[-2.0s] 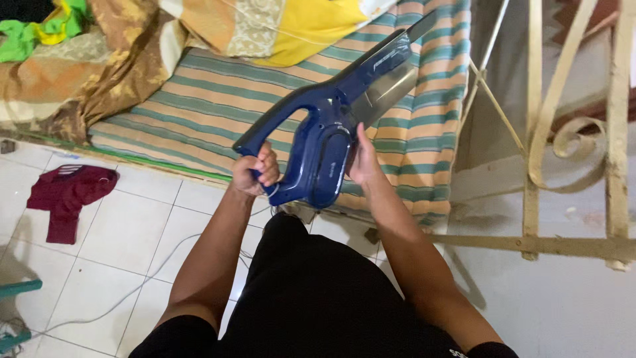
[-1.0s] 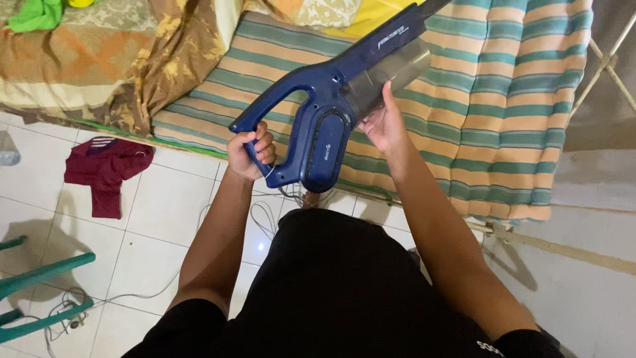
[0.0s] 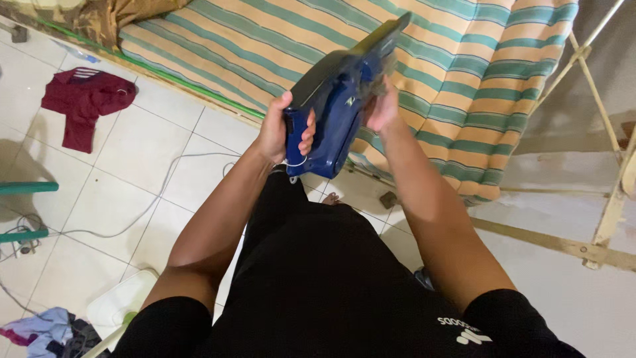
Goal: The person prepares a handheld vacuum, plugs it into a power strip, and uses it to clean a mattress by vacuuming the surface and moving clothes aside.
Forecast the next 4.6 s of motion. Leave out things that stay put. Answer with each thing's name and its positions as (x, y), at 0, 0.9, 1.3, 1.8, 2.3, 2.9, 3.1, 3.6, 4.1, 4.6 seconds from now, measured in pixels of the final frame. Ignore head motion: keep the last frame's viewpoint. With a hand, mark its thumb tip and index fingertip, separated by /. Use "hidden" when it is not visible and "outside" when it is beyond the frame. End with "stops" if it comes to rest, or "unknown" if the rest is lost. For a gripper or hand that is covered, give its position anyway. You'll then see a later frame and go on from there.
blue handheld vacuum: (338, 99) (427, 205) (455, 232) (502, 251) (529, 266) (533, 258) (535, 251) (545, 239) (558, 205) (554, 210)
left hand: (283, 90)/(306, 123) (433, 194)/(423, 214) (438, 249)/(447, 247) (488, 275)/(499, 270) (518, 293)/(527, 285) (517, 278)/(521, 278) (524, 272)/(526, 270) (532, 255)/(527, 257) (561, 216)/(548, 219) (550, 223)/(543, 225)
right hand: (387, 72)/(353, 78) (462, 173)/(442, 173) (465, 211)/(454, 214) (511, 227)/(500, 226) (538, 239)/(527, 235) (536, 230)/(520, 235) (540, 224)/(528, 226) (539, 208)/(522, 214) (555, 169)/(540, 174) (552, 172)/(535, 175)

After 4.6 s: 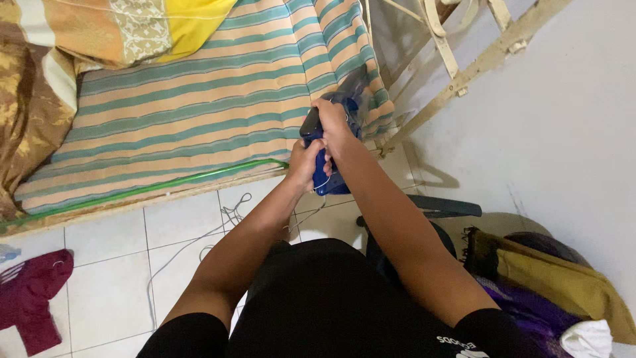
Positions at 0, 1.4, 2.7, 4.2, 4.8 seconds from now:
blue handheld vacuum: (333, 127) (234, 187) (232, 161) (332, 119) (328, 78)
left hand: (324, 141)/(325, 146) (207, 196)/(218, 205) (220, 182)/(216, 183) (342, 136)/(340, 142) (341, 99)/(339, 104)
right hand: (316, 100)/(311, 110) (252, 153)/(248, 158) (238, 138)/(234, 145) (318, 96)/(317, 103) (320, 63)/(317, 74)

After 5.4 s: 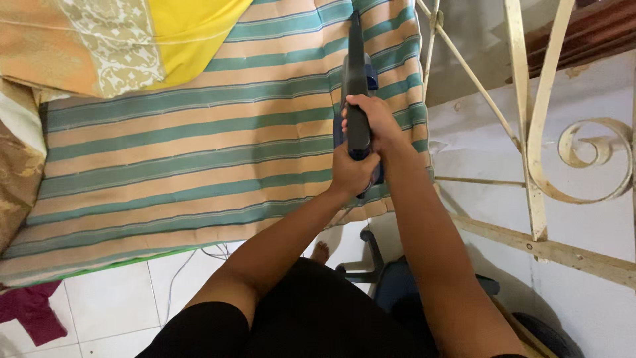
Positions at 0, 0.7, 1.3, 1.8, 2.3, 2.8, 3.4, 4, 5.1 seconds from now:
blue handheld vacuum: (357, 111) (357, 64) (386, 135) (393, 217) (387, 171) (379, 120) (384, 120) (380, 190) (367, 199)
left hand: (377, 153)/(372, 155) (374, 89)/(370, 100) (408, 160)/(404, 168) (406, 228)/(409, 242) (382, 175)/(395, 193) (368, 120)/(383, 141) (385, 119)/(394, 139) (379, 193)/(390, 211) (367, 207)/(381, 221)
right hand: (352, 97)/(349, 107) (351, 40)/(348, 48) (383, 92)/(381, 100) (393, 181)/(385, 192) (381, 134)/(372, 146) (369, 86)/(362, 97) (379, 84)/(370, 98) (372, 142)/(363, 154) (361, 163)/(353, 177)

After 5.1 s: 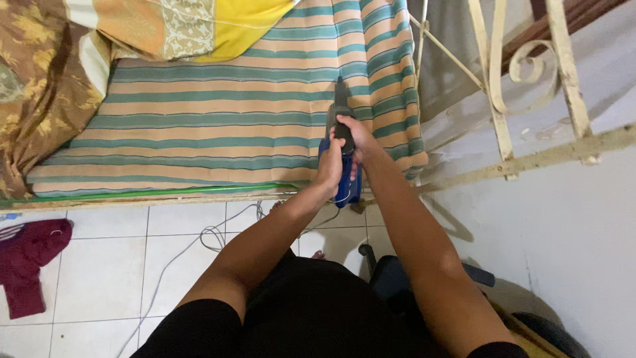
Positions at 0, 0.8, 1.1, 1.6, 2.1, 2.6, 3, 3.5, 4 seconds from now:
blue handheld vacuum: (343, 141) (342, 59) (339, 42) (337, 15) outside outside outside (347, 25) (356, 81)
left hand: (341, 138)/(353, 156) (344, 58)/(355, 77) (345, 36)/(354, 54) (349, 1)/(357, 18) outside outside outside outside/(351, 7) (354, 54)/(364, 74)
right hand: (340, 115)/(334, 129) (343, 41)/(339, 54) (342, 24)/(339, 35) outside/(340, 8) outside outside outside outside/(338, 10) (350, 50)/(345, 61)

